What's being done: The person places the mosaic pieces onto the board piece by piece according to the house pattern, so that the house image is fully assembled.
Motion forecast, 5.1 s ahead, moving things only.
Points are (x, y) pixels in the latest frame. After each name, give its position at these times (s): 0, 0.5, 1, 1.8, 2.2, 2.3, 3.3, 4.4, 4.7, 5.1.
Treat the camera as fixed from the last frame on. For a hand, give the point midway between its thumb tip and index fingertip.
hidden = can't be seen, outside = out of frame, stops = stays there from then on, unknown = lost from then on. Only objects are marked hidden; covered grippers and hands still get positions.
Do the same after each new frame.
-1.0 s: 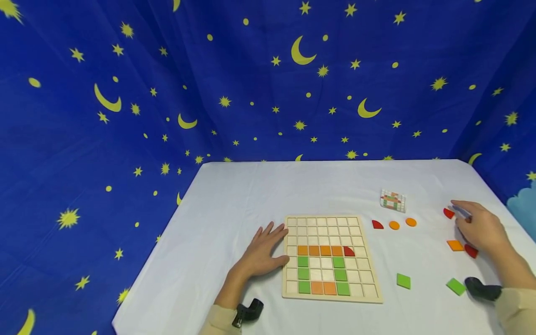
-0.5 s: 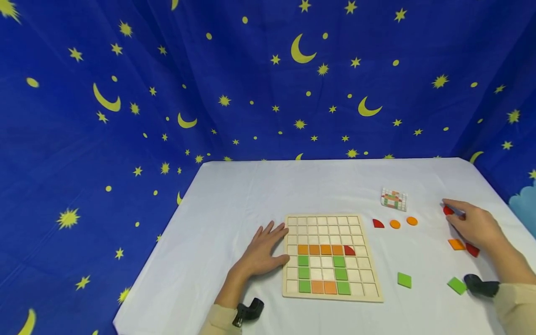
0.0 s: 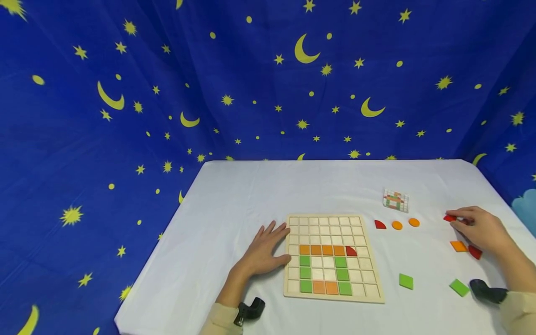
red quarter-circle tile: (450, 219) (441, 220) (413, 221) (353, 224) (325, 229) (320, 230) (294, 249) stops
right hand: (449, 220) (440, 221) (409, 222) (352, 225) (322, 232) (317, 233) (291, 252) (299, 241) (319, 235) (350, 227)

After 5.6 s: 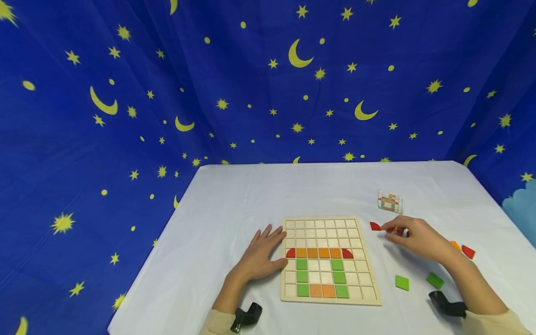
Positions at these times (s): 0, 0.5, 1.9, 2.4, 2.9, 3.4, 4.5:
green square tile: (435, 280) (435, 280) (402, 256) (362, 242) (334, 239) (323, 242) (323, 243)
right hand: (382, 235) (409, 260) (396, 258) (358, 243) (330, 240) (319, 243) (355, 250)

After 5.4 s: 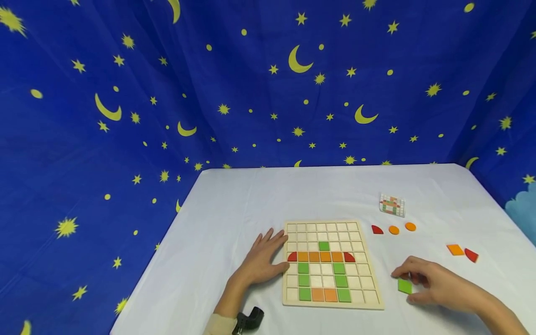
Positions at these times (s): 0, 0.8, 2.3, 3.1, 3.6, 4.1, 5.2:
green square tile: (405, 286) (402, 281) (333, 244) (315, 246) stops
right hand: (397, 287) (394, 284) (329, 245) (310, 248) (310, 247) (340, 238) (370, 232)

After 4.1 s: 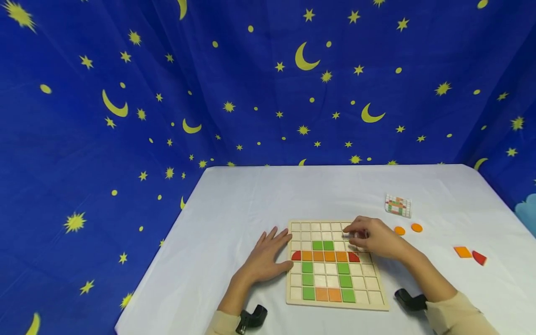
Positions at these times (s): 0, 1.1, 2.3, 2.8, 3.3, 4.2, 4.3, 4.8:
red quarter-circle tile: hidden (381, 232) (341, 243) stops
right hand: (345, 238) (375, 232) (335, 244) (333, 246) (333, 246) (378, 238) (389, 237) (446, 243)

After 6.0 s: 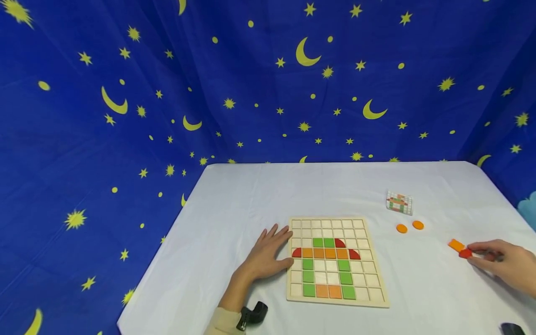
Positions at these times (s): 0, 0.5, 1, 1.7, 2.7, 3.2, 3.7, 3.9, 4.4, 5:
red quarter-circle tile: (466, 253) (463, 253) (444, 245) (383, 234) (326, 235) (308, 240) stops
right hand: (471, 254) (465, 252) (441, 247) (381, 236) (322, 237) (305, 243) (304, 245) (304, 245) (311, 243) (351, 234)

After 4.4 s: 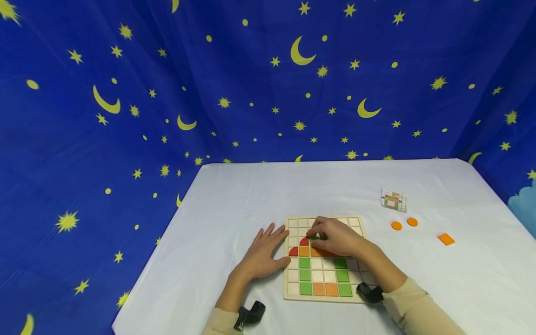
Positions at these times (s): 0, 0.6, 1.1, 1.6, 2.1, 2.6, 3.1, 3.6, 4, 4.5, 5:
orange square tile: (446, 239) (446, 239) (446, 239) (446, 239) (450, 241) (444, 240) (400, 231) (363, 229) (345, 228) (326, 230) (324, 232)
right hand: (307, 242) (347, 232) (397, 230) (430, 235) (447, 242) (441, 241) (396, 231) (361, 229) (343, 227) (323, 230) (321, 232)

